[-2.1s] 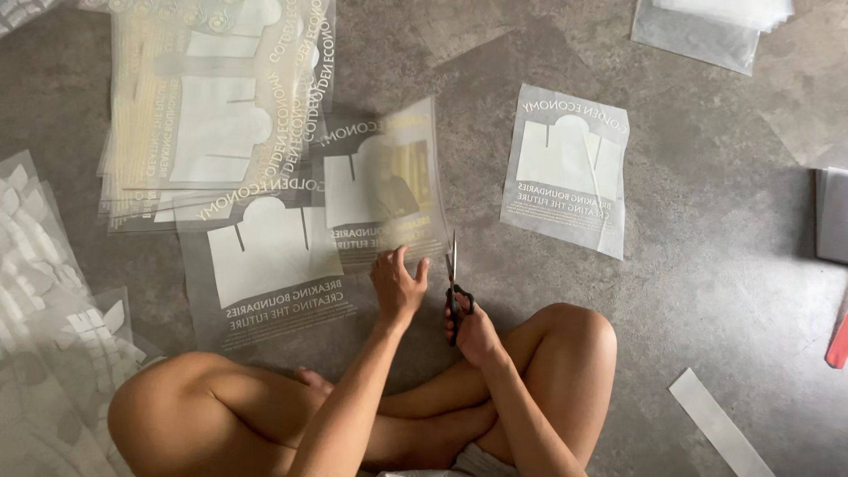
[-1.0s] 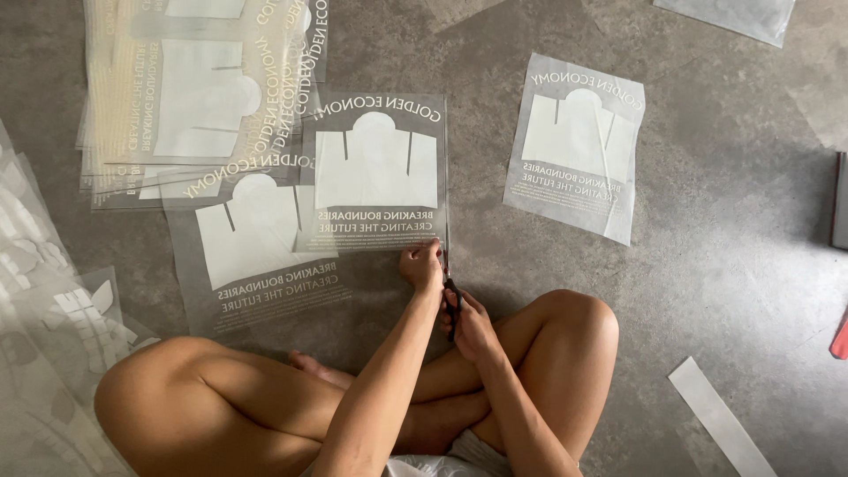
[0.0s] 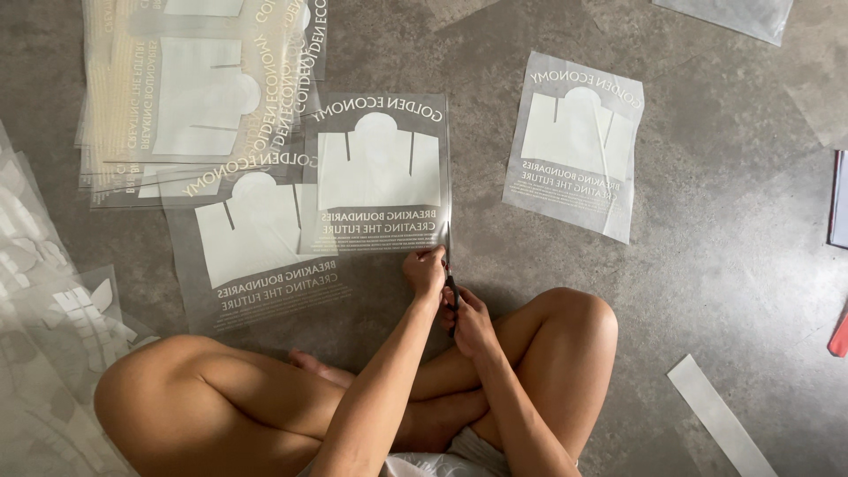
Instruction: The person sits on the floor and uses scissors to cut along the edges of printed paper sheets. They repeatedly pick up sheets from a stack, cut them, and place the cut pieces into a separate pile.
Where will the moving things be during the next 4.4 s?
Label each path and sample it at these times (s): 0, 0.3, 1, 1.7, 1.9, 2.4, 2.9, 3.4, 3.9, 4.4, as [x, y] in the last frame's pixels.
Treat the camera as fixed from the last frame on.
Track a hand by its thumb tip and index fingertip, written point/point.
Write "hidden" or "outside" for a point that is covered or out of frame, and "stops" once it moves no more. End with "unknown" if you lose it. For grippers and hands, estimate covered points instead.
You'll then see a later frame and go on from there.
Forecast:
black-handled scissors: [449, 276] [448, 275] [447, 276] [448, 276] [448, 277] [448, 277] [447, 273] [448, 269] [449, 252] [446, 225]
clear sheet with single print: [378, 172] [372, 172] [373, 170] [388, 161] [381, 167] [378, 175] [374, 180] [372, 186] [372, 191] [371, 194]
left hand: [444, 247]/[438, 252] [440, 245]/[431, 249] [441, 244]/[433, 249] [440, 242]/[429, 246] [443, 242]/[433, 247] [445, 249]/[435, 253] [441, 252]/[434, 256] [439, 258]/[439, 262] [437, 264]/[439, 272] [439, 267]/[440, 271]
right hand: [445, 289]/[442, 290] [447, 286]/[441, 287] [444, 285]/[441, 288] [444, 288]/[442, 290] [443, 289]/[441, 290] [446, 287]/[442, 291] [444, 284]/[443, 286] [445, 279]/[445, 284] [446, 261]/[447, 264] [443, 235]/[445, 240]

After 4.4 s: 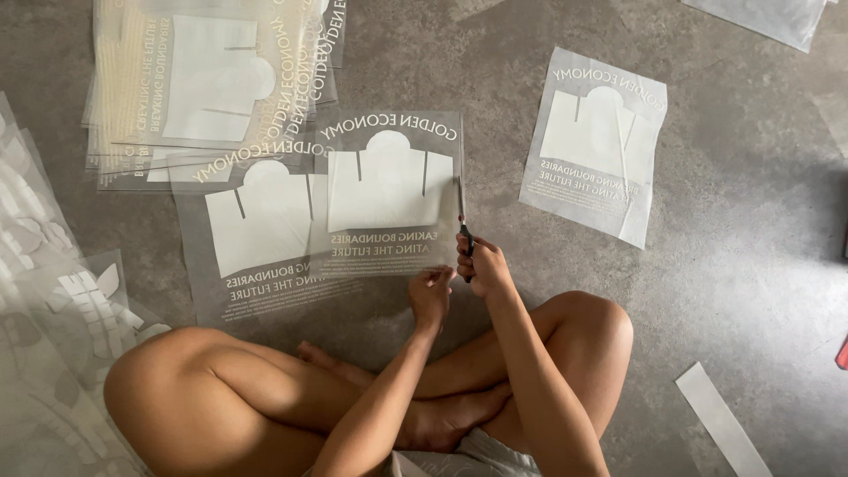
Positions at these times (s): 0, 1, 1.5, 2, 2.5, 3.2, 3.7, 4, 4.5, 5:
black-handled scissors: [462, 227] [463, 167] [477, 175] [548, 183] [668, 157] [679, 186] [504, 218] [595, 219] [814, 421] [529, 244]
clear sheet with single print: [388, 192] [392, 197] [393, 207] [471, 185] [584, 156] [596, 158] [588, 149] stops
clear sheet with single print: [266, 231] [266, 231] [266, 231] [266, 231] [266, 231] [266, 231] [266, 231] [266, 231] [382, 213] [415, 219]
thin clear offcut strip: hidden hidden [467, 204] [467, 204] [467, 204] [483, 207] [492, 285] hidden hidden hidden
left hand: [453, 269]/[453, 272] [452, 275]/[452, 280] [447, 285]/[442, 287] [436, 249]/[437, 244] [541, 185]/[532, 165] [456, 237]/[464, 226] [503, 234]/[500, 224] [437, 229]/[426, 219] [435, 275]/[408, 243] [370, 267]/[324, 248]
right hand: [458, 237]/[461, 241] [457, 176]/[460, 182] [468, 191]/[484, 180] [545, 203]/[559, 175] [655, 180]/[675, 162] [662, 207]/[685, 195] [498, 243]/[504, 218] [572, 248]/[581, 231] [748, 403]/[755, 404] [503, 260]/[539, 255]

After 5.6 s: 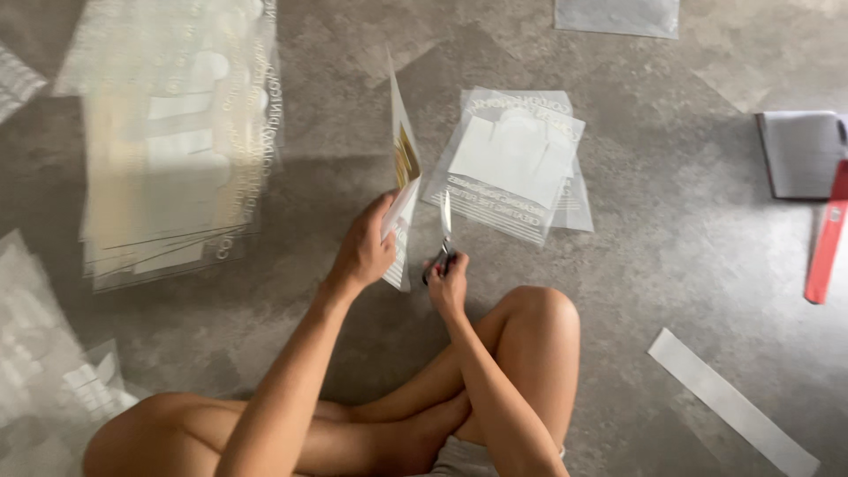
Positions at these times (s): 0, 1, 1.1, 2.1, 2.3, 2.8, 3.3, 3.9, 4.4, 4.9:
black-handled scissors: [445, 248] [595, 188] [586, 190] [459, 237] [461, 235] [453, 237] [461, 237] [434, 302] [418, 317] [417, 304]
clear sheet with single print: [403, 179] [521, 166] [517, 161] stops
wide clear sheet with two prints: [179, 133] [179, 133] [179, 133] [185, 143] [198, 148] [222, 165] [323, 254] [258, 256] [269, 259] [266, 258]
left hand: [388, 231]/[399, 189] [468, 192]/[445, 176] [468, 200]/[444, 185] [252, 242]/[228, 223] [257, 242]/[241, 224] [296, 252]/[290, 244] [330, 276]/[306, 251] [361, 278]/[347, 253] [393, 266]/[386, 253] [399, 269]/[404, 281]
right hand: [433, 265]/[452, 256] [575, 204]/[591, 202] [569, 205]/[588, 201] [448, 264]/[461, 238] [448, 261]/[466, 236] [439, 263]/[458, 241] [443, 262]/[460, 246] [423, 318]/[428, 303] [417, 321]/[416, 330] [413, 309]/[412, 309]

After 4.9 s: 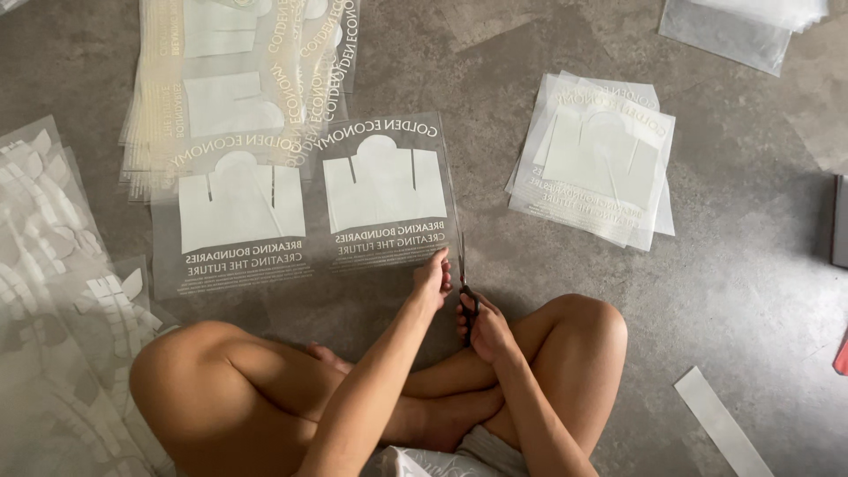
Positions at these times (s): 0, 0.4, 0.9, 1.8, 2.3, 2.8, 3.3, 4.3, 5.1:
black-handled scissors: [465, 290] [464, 290] [463, 291] [456, 290] [454, 288] [455, 290] [454, 289] [452, 273] [450, 240]
left hand: [448, 250]/[449, 262] [456, 252]/[455, 264] [453, 255]/[454, 265] [445, 262]/[446, 272] [445, 270]/[444, 278] [440, 296]/[447, 264] stops
right hand: [462, 295]/[457, 293] [459, 298]/[458, 292] [458, 298]/[457, 292] [451, 300]/[452, 294] [448, 297]/[449, 291] [449, 297]/[454, 290] [448, 299]/[454, 290] [447, 287]/[452, 274] [445, 253]/[451, 244]

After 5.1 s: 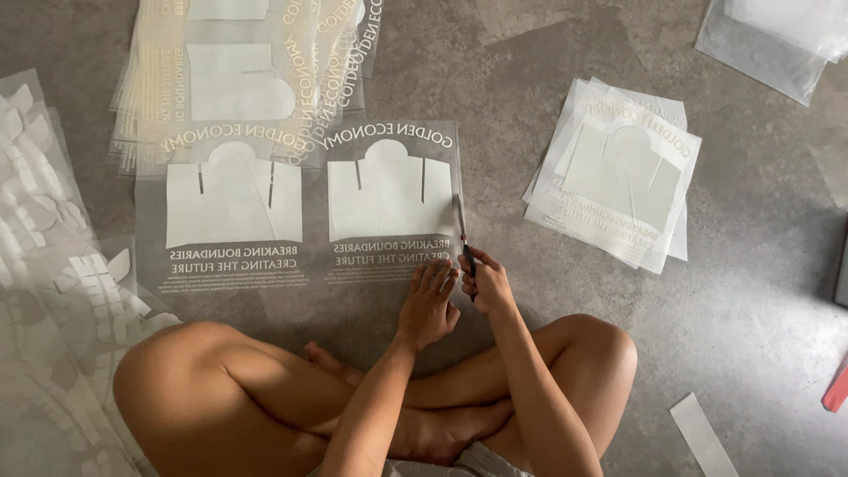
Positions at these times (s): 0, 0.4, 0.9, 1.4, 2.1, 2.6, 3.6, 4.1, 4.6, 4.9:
black-handled scissors: [465, 246] [461, 220] [459, 184] [467, 139] [508, 238] [521, 267] [534, 263] [718, 336] [810, 464] [637, 326]
wide clear sheet with two prints: [307, 204] [306, 202] [309, 200] [311, 197] [304, 200] [304, 209] [304, 209] [303, 209] [386, 180] [427, 171]
thin clear offcut strip: hidden hidden hidden [467, 198] [467, 198] [480, 208] [469, 263] [692, 344] [731, 437] [699, 458]
left hand: [449, 306]/[456, 274] [449, 306]/[454, 271] [449, 304]/[455, 270] [449, 304]/[456, 270] [477, 282]/[480, 247] [458, 279]/[477, 263] [526, 294]/[529, 286] [427, 258]/[412, 236] [428, 253]/[408, 230] [425, 261]/[404, 225]
right hand: [459, 260]/[464, 250] [455, 232]/[460, 224] [452, 195]/[458, 190] [458, 146]/[465, 142] [490, 253]/[511, 239] [507, 282]/[516, 269] [523, 283]/[530, 264] [691, 342]/[712, 334] [784, 444]/[813, 449] [623, 343]/[629, 320]

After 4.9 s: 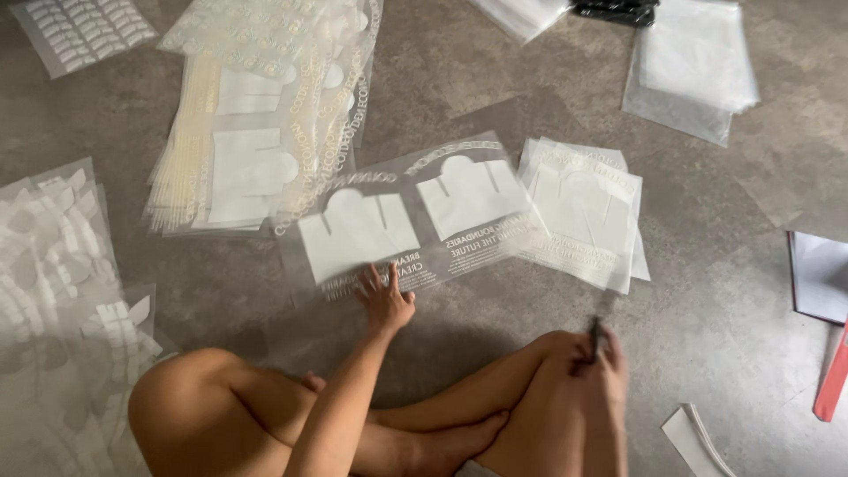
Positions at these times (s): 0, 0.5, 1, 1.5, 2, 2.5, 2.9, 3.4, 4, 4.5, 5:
black-handled scissors: [596, 327] [432, 337] [424, 327] [417, 333] [413, 332] [413, 324] [414, 319] [414, 313] [411, 296] [408, 263] [405, 215]
wide clear sheet with two prints: [411, 220] [406, 226] [400, 229] stops
left hand: [412, 293]/[391, 263] [411, 283]/[386, 257] [394, 281]/[379, 262] [403, 290]/[380, 266] [403, 293]/[380, 265] [404, 300]/[383, 267] [397, 287]/[362, 261] stops
right hand: [588, 345]/[589, 323] [433, 341]/[436, 351] [421, 336]/[419, 336] [413, 341]/[414, 339] [407, 342]/[410, 337] [407, 333]/[412, 331] [408, 331]/[411, 327] [408, 324]/[410, 320] [407, 307]/[409, 304] [404, 273]/[406, 272] [403, 225]/[401, 223]

